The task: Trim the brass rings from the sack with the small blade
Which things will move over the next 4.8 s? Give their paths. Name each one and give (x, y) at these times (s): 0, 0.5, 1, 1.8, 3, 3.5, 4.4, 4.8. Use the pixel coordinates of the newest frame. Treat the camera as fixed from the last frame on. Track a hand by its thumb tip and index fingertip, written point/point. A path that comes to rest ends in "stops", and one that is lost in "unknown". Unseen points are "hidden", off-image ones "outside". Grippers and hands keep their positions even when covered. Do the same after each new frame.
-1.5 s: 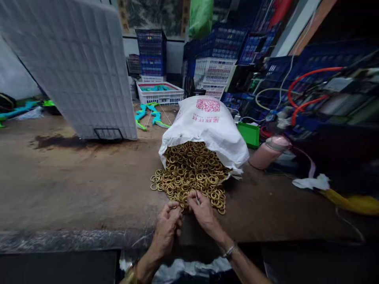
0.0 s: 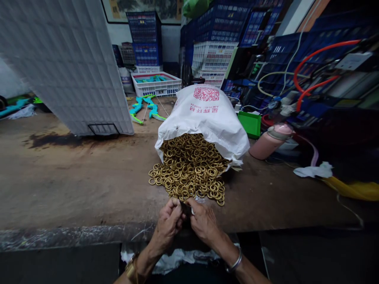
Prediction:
small dark blade: (188, 209) (192, 197) (187, 194) (191, 201) (187, 209) (182, 196) (195, 198) (193, 205)
brass ring: (181, 207) (173, 232) (168, 226) hidden hidden hidden hidden hidden
brass ring: hidden hidden (178, 201) (180, 202) (177, 213) (171, 214) hidden hidden
left hand: (182, 204)/(180, 208) (180, 211)/(183, 216) (173, 204)/(174, 212) (180, 206)/(182, 214) (177, 213)/(176, 222) (170, 207)/(174, 207) (185, 213)/(187, 214) (182, 210)/(181, 220)
right hand: (196, 216)/(185, 209) (197, 203)/(190, 196) (191, 197)/(187, 193) (182, 199)/(185, 207) (196, 214)/(188, 209) (191, 199)/(186, 194) (184, 203)/(185, 209) (182, 203)/(185, 212)

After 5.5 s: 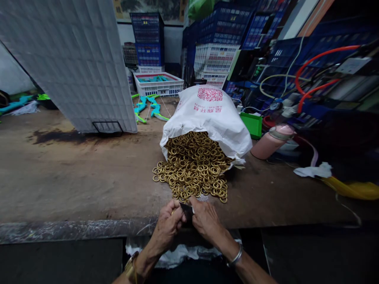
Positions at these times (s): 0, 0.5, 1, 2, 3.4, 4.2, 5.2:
small dark blade: (187, 209) (185, 199) (185, 195) (195, 204) (183, 198) (193, 203) (186, 212)
brass ring: (180, 207) (177, 217) hidden hidden hidden hidden hidden
brass ring: hidden hidden hidden (184, 208) (174, 215) hidden hidden
bunch of brass rings: hidden (172, 230) (171, 224) (172, 217) (169, 228) hidden hidden
left hand: (185, 206)/(183, 214) (178, 210)/(181, 218) (175, 206)/(176, 211) (185, 211)/(187, 217) (175, 208)/(179, 217) (178, 203)/(179, 201) (180, 209)/(178, 214)
right hand: (197, 213)/(189, 207) (192, 203)/(186, 192) (186, 199)/(188, 193) (186, 205)/(191, 213) (191, 204)/(185, 196) (184, 201)/(186, 211) (192, 219)/(183, 213)

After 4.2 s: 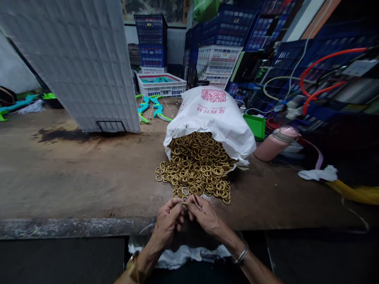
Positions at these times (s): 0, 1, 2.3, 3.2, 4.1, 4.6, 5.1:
small dark blade: (197, 203) (190, 212) (202, 196) (198, 199) (188, 207) (187, 207) (189, 211)
brass ring: hidden hidden hidden (186, 202) (182, 207) stops
bunch of brass rings: hidden hidden (175, 225) (175, 212) (173, 213) (172, 213) (171, 215)
left hand: (182, 203)/(183, 201) (184, 209)/(182, 214) (181, 208)/(178, 211) (189, 204)/(189, 210) (187, 205)/(182, 211) (186, 206)/(182, 213) (184, 209)/(180, 216)
right hand: (187, 201)/(189, 211) (196, 219)/(186, 213) (199, 196)/(198, 198) (189, 197)/(191, 204) (199, 214)/(190, 206) (198, 213)/(190, 205) (195, 218)/(186, 214)

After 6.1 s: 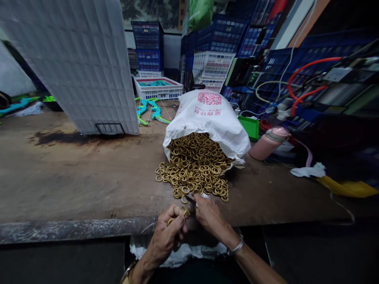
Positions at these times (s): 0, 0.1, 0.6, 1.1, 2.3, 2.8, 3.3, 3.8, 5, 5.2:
small dark blade: (191, 200) (196, 200) (192, 200) (199, 199) (198, 200) (184, 195) (189, 191) (195, 199) (197, 201) (189, 208)
brass ring: (185, 213) (185, 207) (185, 200) (187, 201) (184, 218) hidden hidden hidden hidden hidden
bunch of brass rings: (171, 222) (170, 216) (177, 222) (175, 207) (175, 233) (165, 253) hidden hidden hidden hidden
left hand: (184, 212)/(182, 220) (183, 210)/(182, 216) (180, 198)/(181, 207) (187, 200)/(185, 205) (182, 219)/(181, 225) (168, 236)/(172, 240) (172, 235)/(176, 242) (184, 206)/(184, 205) (185, 205)/(184, 211) (185, 204)/(183, 210)
right hand: (197, 206)/(192, 205) (193, 200)/(191, 206) (184, 200)/(184, 209) (192, 196)/(191, 202) (191, 195)/(191, 204) (190, 199)/(185, 193) (192, 196)/(188, 193) (187, 203)/(188, 208) (192, 203)/(190, 207) (196, 217)/(185, 210)

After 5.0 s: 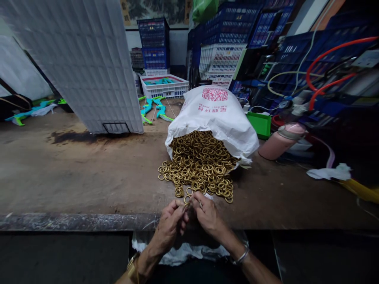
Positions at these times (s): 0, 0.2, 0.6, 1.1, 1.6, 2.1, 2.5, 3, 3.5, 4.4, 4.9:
small dark blade: (198, 201) (190, 208) (196, 199) (186, 197) (185, 198) (194, 199) (193, 203) (186, 208) (191, 197) (195, 190) (197, 192)
brass ring: (187, 206) (184, 206) (186, 213) (172, 210) (169, 225) hidden hidden hidden hidden hidden hidden
brass ring: (187, 200) (187, 200) (187, 200) (186, 201) (185, 203) (183, 204) (183, 206) (180, 208) (179, 216) (168, 221) hidden
left hand: (184, 204)/(184, 211) (185, 203)/(183, 210) (184, 213)/(183, 219) (172, 204)/(175, 204) (174, 203)/(175, 208) (184, 204)/(182, 215) (182, 205)/(182, 219) (181, 204)/(181, 212) (176, 216)/(179, 221) (174, 201)/(175, 204) (184, 194)/(184, 203)
right hand: (193, 202)/(191, 207) (197, 217)/(186, 209) (204, 207)/(197, 202) (189, 201)/(187, 197) (190, 202)/(188, 196) (186, 202)/(188, 206) (184, 202)/(188, 207) (191, 212)/(183, 207) (200, 206)/(193, 200) (187, 186)/(187, 192) (185, 193)/(186, 199)

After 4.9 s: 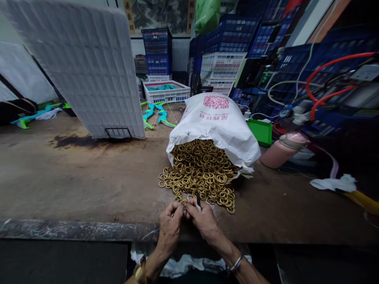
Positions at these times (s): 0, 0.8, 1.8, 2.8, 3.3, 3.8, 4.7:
small dark blade: (198, 201) (200, 200) (182, 201) (197, 201) (195, 205) (186, 217) (179, 198)
brass ring: (184, 204) (189, 208) (166, 226) hidden hidden hidden hidden
brass ring: hidden hidden hidden (185, 217) (184, 215) (179, 216) (167, 222)
bunch of brass rings: hidden hidden (163, 238) hidden hidden (172, 221) (163, 234)
left hand: (185, 204)/(185, 213) (187, 207)/(189, 213) (169, 215)/(169, 227) (186, 218)/(189, 219) (185, 214)/(184, 223) (182, 213)/(180, 220) (168, 216)/(170, 216)
right hand: (186, 202)/(186, 209) (193, 197)/(193, 207) (187, 205)/(184, 200) (186, 209)/(187, 214) (186, 209)/(189, 219) (195, 224)/(186, 220) (184, 202)/(184, 198)

